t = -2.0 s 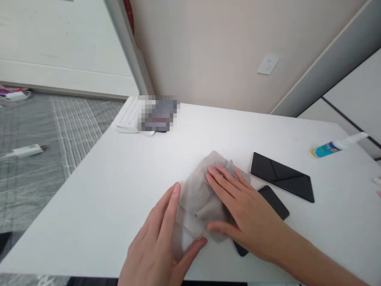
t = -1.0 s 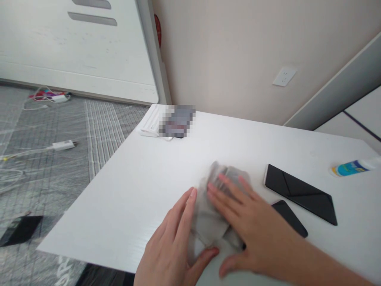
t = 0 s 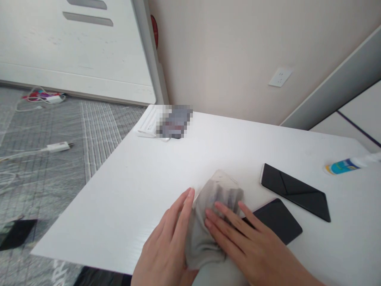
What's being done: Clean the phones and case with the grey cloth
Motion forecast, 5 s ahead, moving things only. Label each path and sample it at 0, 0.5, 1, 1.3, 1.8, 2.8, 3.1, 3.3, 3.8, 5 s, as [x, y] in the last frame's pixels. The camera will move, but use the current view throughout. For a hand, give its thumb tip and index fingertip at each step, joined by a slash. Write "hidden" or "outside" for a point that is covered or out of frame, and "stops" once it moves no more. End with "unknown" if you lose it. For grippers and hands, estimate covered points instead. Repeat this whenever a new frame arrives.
grey cloth: [213, 224] [219, 199] [216, 198] [245, 178] [218, 191] [220, 192] [224, 203] [222, 185] [234, 188] [220, 211]
clear phone case: [215, 199] [208, 223] [215, 219] [222, 212] [214, 218] [215, 217] [217, 213] [216, 214] [217, 215] [217, 210]
left hand: [193, 237]/[192, 195] [197, 237]/[186, 197] [188, 225]/[192, 201] [204, 230]/[193, 199] [209, 242]/[198, 206] [205, 242]/[198, 206] [206, 243]/[198, 205] [207, 242]/[199, 204] [204, 239]/[200, 203] [205, 238]/[200, 203]
right hand: [224, 281]/[214, 212] [225, 227]/[225, 184] [241, 187]/[223, 180] [267, 168]/[256, 155] [217, 232]/[215, 192] [223, 265]/[210, 201] [241, 264]/[231, 213] [227, 246]/[220, 190] [241, 230]/[231, 195] [240, 279]/[223, 221]

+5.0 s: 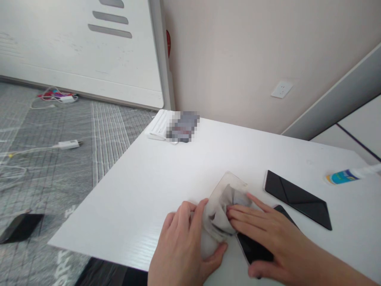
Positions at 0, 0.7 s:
grey cloth: [225, 213] [220, 219]
right hand: [245, 280]/[228, 223] outside/[218, 237]

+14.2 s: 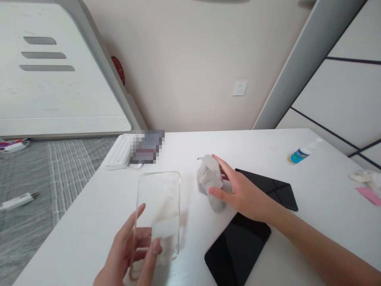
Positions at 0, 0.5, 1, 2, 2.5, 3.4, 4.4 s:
clear phone case: hidden [173, 247] [188, 258] [182, 269] hidden hidden hidden
black phone with pink edges: [238, 246] [240, 251] [258, 239] [211, 272] [206, 258] [208, 253] [213, 249]
right hand: [208, 185]/[210, 160] outside/[221, 239] outside/[240, 206] outside/[193, 234] outside/[194, 234] outside/[194, 233] [214, 177]/[210, 175]

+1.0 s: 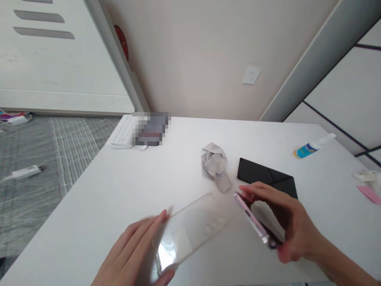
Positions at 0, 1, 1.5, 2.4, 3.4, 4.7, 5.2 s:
grey cloth: [215, 165] [215, 165] [215, 165] [215, 165] [213, 161] [187, 201] [184, 215]
clear phone case: [189, 233] [184, 241] hidden hidden hidden hidden hidden
black phone with pink edges: [260, 222] [214, 245] [207, 235] [209, 231] [213, 228] [196, 206] [197, 202]
left hand: [168, 258]/[168, 218] [185, 254]/[177, 208] [183, 257]/[176, 209] [189, 258]/[188, 215] [188, 257]/[184, 219] [192, 236]/[172, 216] [192, 234]/[172, 216]
right hand: [282, 274]/[244, 191] outside/[198, 213] [205, 271]/[196, 214] [203, 271]/[196, 213] [218, 164]/[214, 162] [202, 267]/[192, 209] [201, 267]/[184, 211]

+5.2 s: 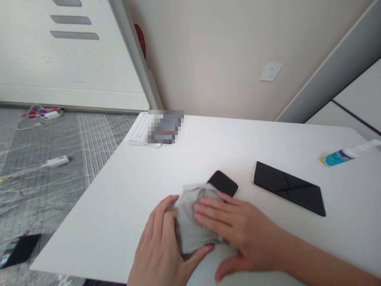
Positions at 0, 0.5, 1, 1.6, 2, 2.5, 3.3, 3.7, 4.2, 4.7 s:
grey cloth: [196, 216] [215, 180] [196, 217] [207, 199] [191, 219] [220, 175] [195, 218] [209, 189] [190, 219] [259, 175]
black phone with pink edges: [210, 204] [207, 209] [212, 201] [206, 207] [209, 202] [208, 206] [210, 203] [207, 208] [209, 202] [200, 203]
left hand: [204, 236]/[184, 215] [207, 239]/[183, 212] [207, 241]/[182, 214] [205, 238]/[182, 213] [205, 238]/[182, 216] [208, 239]/[182, 210] [207, 240]/[182, 214] [207, 238]/[183, 211] [206, 238]/[183, 215] [206, 234]/[175, 210]
right hand: [214, 272]/[197, 212] [215, 242]/[210, 187] [217, 259]/[203, 219] [218, 264]/[205, 209] [217, 251]/[199, 223] [214, 244]/[212, 187] [221, 270]/[202, 218] [212, 245]/[205, 195] [211, 263]/[194, 221] [273, 173]/[266, 168]

